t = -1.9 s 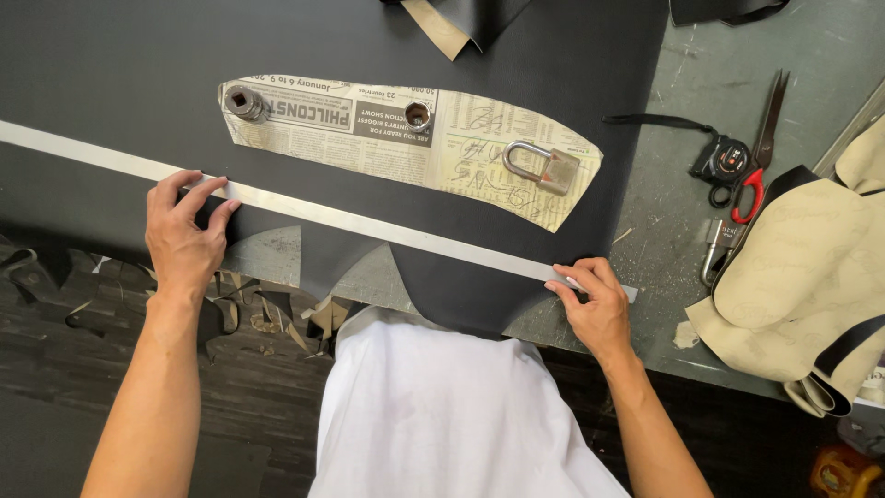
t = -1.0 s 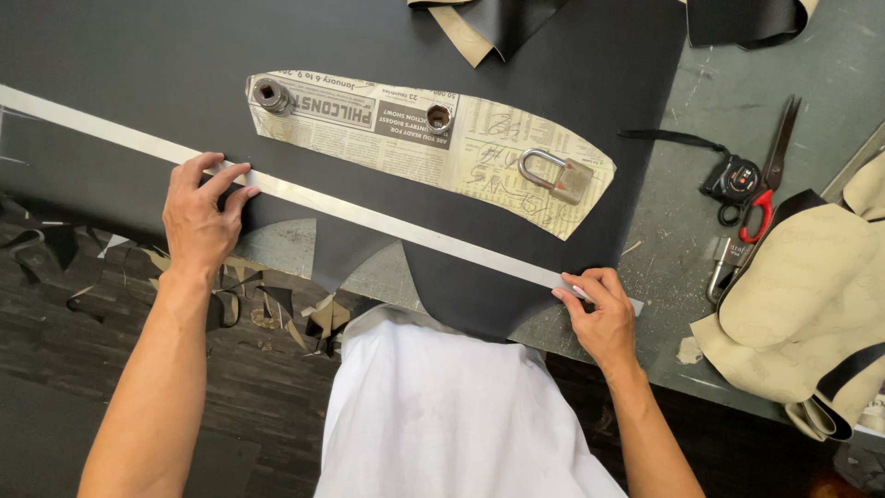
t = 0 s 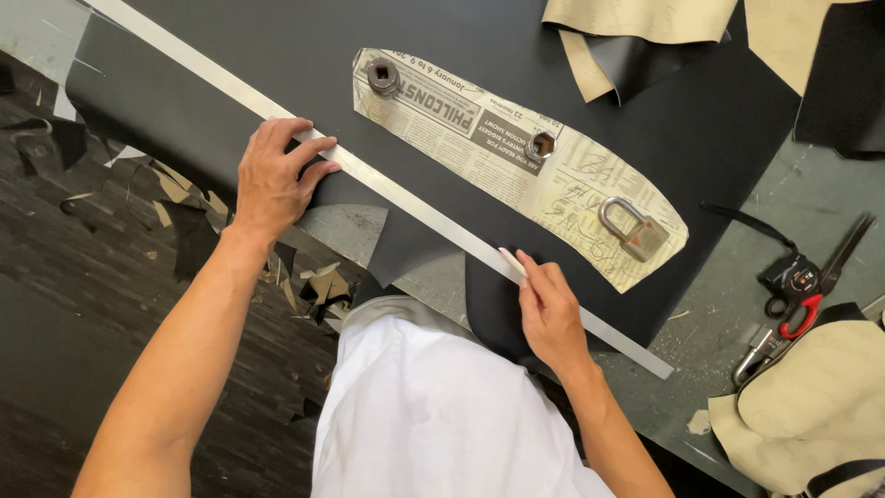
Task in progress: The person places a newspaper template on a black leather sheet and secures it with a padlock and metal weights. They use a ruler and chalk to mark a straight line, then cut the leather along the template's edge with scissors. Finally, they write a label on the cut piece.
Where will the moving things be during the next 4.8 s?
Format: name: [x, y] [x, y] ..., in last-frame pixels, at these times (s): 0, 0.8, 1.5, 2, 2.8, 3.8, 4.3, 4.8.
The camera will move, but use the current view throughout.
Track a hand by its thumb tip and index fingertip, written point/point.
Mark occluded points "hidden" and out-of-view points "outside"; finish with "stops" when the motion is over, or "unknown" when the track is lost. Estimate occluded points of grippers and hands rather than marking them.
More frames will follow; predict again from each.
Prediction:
long metal ruler: [346, 160] [341, 161] [378, 168] [400, 187] [454, 221] outside outside outside
white chalk pencil: [514, 263] [339, 180] [473, 271] [516, 296] [600, 300] [755, 380] [780, 382] [842, 390]
left hand: [335, 167]/[328, 142] [293, 168]/[329, 149] [455, 229]/[446, 222] [473, 245]/[461, 231] [465, 241]/[454, 229] [432, 265]/[445, 245] [437, 252]/[454, 239] [461, 263]/[479, 251]
right hand: [520, 280]/[517, 252] [355, 222]/[343, 192] [487, 309]/[479, 281] [524, 328]/[519, 303] [558, 326]/[570, 306] [707, 352]/[729, 367] [727, 349]/[756, 358] [773, 354]/[812, 365]

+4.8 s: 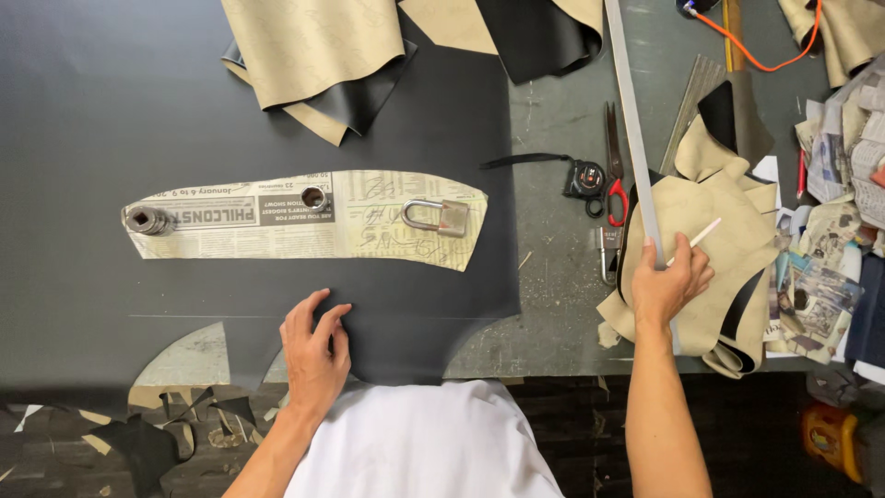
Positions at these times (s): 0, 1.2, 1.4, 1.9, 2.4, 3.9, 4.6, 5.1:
long metal ruler: [622, 76] [619, 164] stops
white chalk pencil: [696, 239] [669, 246] stops
red-handled scissors: [615, 173] [616, 164] [622, 167] [632, 236] [582, 340] [526, 323] [502, 323] [456, 327]
large black leather sheet: [242, 274] [242, 274] [242, 274] [242, 274] [290, 280] [306, 279] [299, 276] [294, 275]
left hand: [338, 325]/[345, 306] [450, 339]/[442, 334] [465, 344]/[451, 339] [482, 342]/[473, 328] [479, 341]/[477, 331] [485, 342]/[481, 332] [489, 340]/[483, 332] [491, 343]/[487, 337]
right hand: [646, 241]/[678, 231] [611, 199]/[628, 157] [623, 187]/[639, 148] [645, 287]/[621, 253] [637, 382]/[614, 359] [582, 364]/[571, 342] [556, 361]/[547, 337] [521, 360]/[513, 338]

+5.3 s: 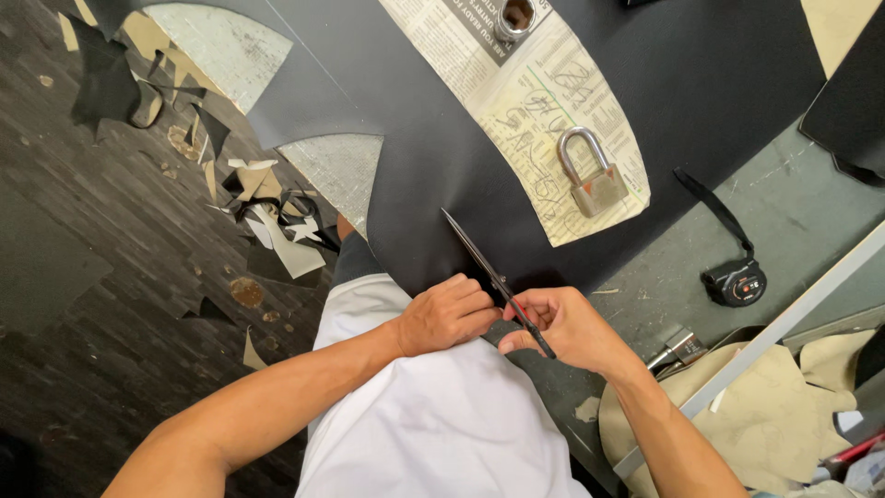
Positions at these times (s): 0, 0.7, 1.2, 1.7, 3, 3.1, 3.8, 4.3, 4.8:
red-handled scissors: [501, 285] [460, 236] [454, 223] [444, 212] [369, 127] [367, 126] [340, 112] [492, 304] [497, 350]
large black leather sheet: [394, 72] [392, 65] [386, 54] [382, 43] [348, 7] [347, 2] [358, 31] outside outside
left hand: [487, 321]/[492, 315] [491, 330]/[498, 324] [491, 347]/[496, 336] [340, 144]/[308, 139] [353, 190]/[329, 181] [352, 191]/[328, 182] [348, 196]/[327, 185] [487, 221]/[492, 209] [587, 251]/[641, 214]
right hand: [497, 350]/[511, 327] [459, 293]/[470, 277] [451, 281]/[467, 266] [441, 276]/[456, 257] [359, 194]/[389, 183] [356, 186]/[385, 175] [328, 171]/[371, 159] [441, 314]/[458, 310] [451, 351]/[462, 347]

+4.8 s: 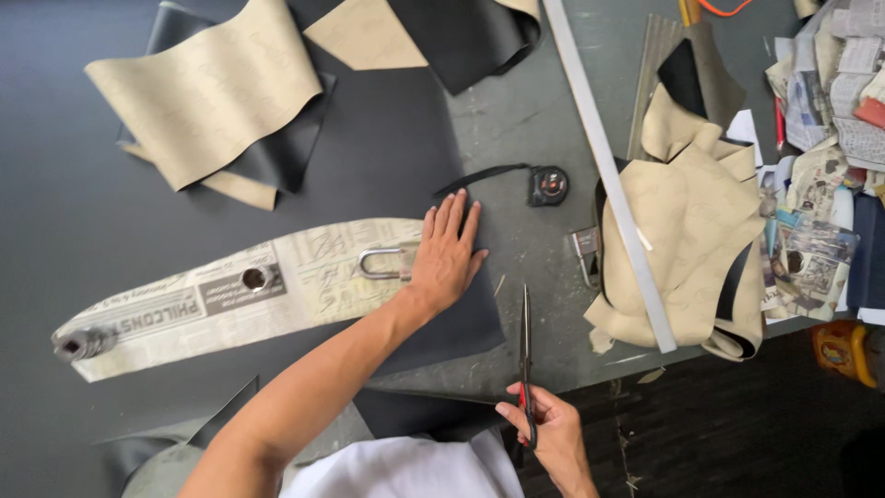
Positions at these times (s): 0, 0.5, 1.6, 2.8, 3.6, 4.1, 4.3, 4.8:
red-handled scissors: [526, 367] [557, 353] [447, 436] [451, 407] [457, 380] [461, 359] [462, 342] [468, 318]
left hand: [483, 254]/[474, 203] [471, 182]/[478, 156] [432, 317]/[444, 225] stops
right hand: [501, 408]/[508, 392] [538, 396]/[544, 379] [412, 492]/[425, 471] [412, 456]/[426, 443] [420, 425]/[435, 416] [426, 404]/[439, 395] [429, 385]/[443, 382] [435, 359]/[448, 358]

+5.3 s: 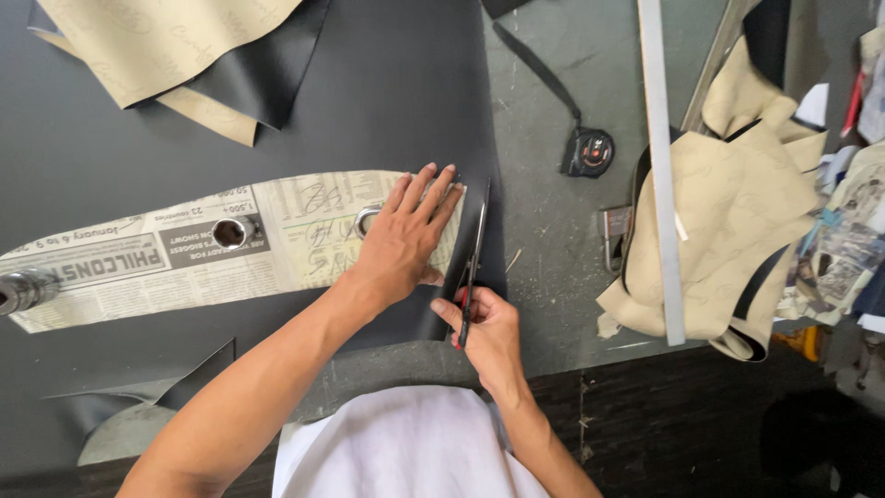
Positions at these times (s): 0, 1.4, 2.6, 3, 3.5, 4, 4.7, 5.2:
red-handled scissors: [473, 266] [572, 216] [531, 193] [507, 180] [487, 162] [444, 151] [392, 144] [373, 147]
left hand: [435, 284]/[456, 185] [455, 250]/[462, 187] [469, 247]/[403, 202] [471, 248]/[409, 211] [478, 247]/[414, 209] [481, 245]/[418, 208] [487, 241]/[426, 203] [477, 271]/[416, 221]
right hand: [437, 304]/[451, 306] [611, 267]/[604, 244] [567, 247]/[566, 224] [540, 231]/[542, 207] [521, 210]/[519, 182] [487, 195]/[482, 169] [437, 186]/[435, 158] [411, 186]/[410, 160]

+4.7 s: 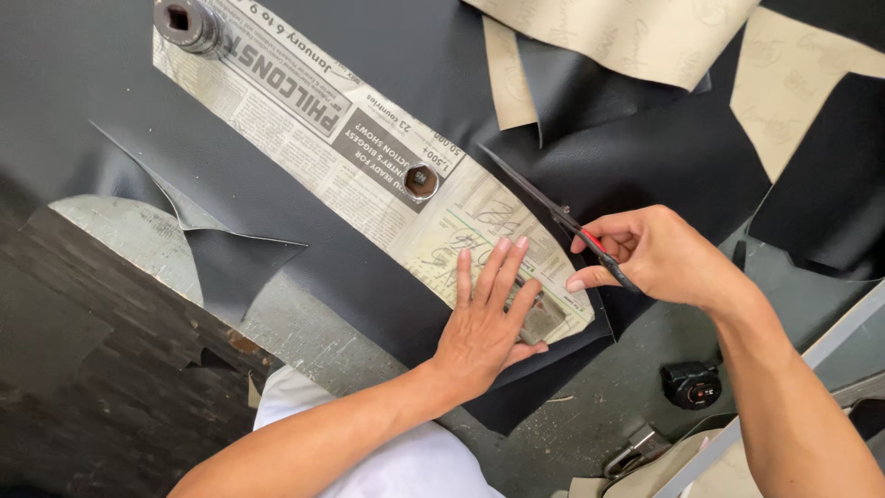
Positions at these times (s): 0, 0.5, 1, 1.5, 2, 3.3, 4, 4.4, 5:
red-handled scissors: [566, 219] [549, 205] [542, 203] [538, 203] [538, 201] [425, 110] [389, 54] [371, 46] [374, 269]
left hand: [542, 352]/[536, 282] [534, 383]/[533, 302] [287, 113]/[174, 2] [299, 123]/[213, 33] [302, 123]/[211, 32] [313, 128]/[236, 50] [324, 130]/[247, 51] [327, 132]/[255, 55] [211, 186]/[132, 108]
right hand: [568, 288]/[580, 261] [550, 267]/[562, 242] [542, 266]/[553, 242] [535, 266]/[547, 236] [536, 264]/[548, 236] [433, 179]/[448, 154] [403, 121]/[421, 100] [391, 111]/[406, 80] [366, 343]/[384, 312]

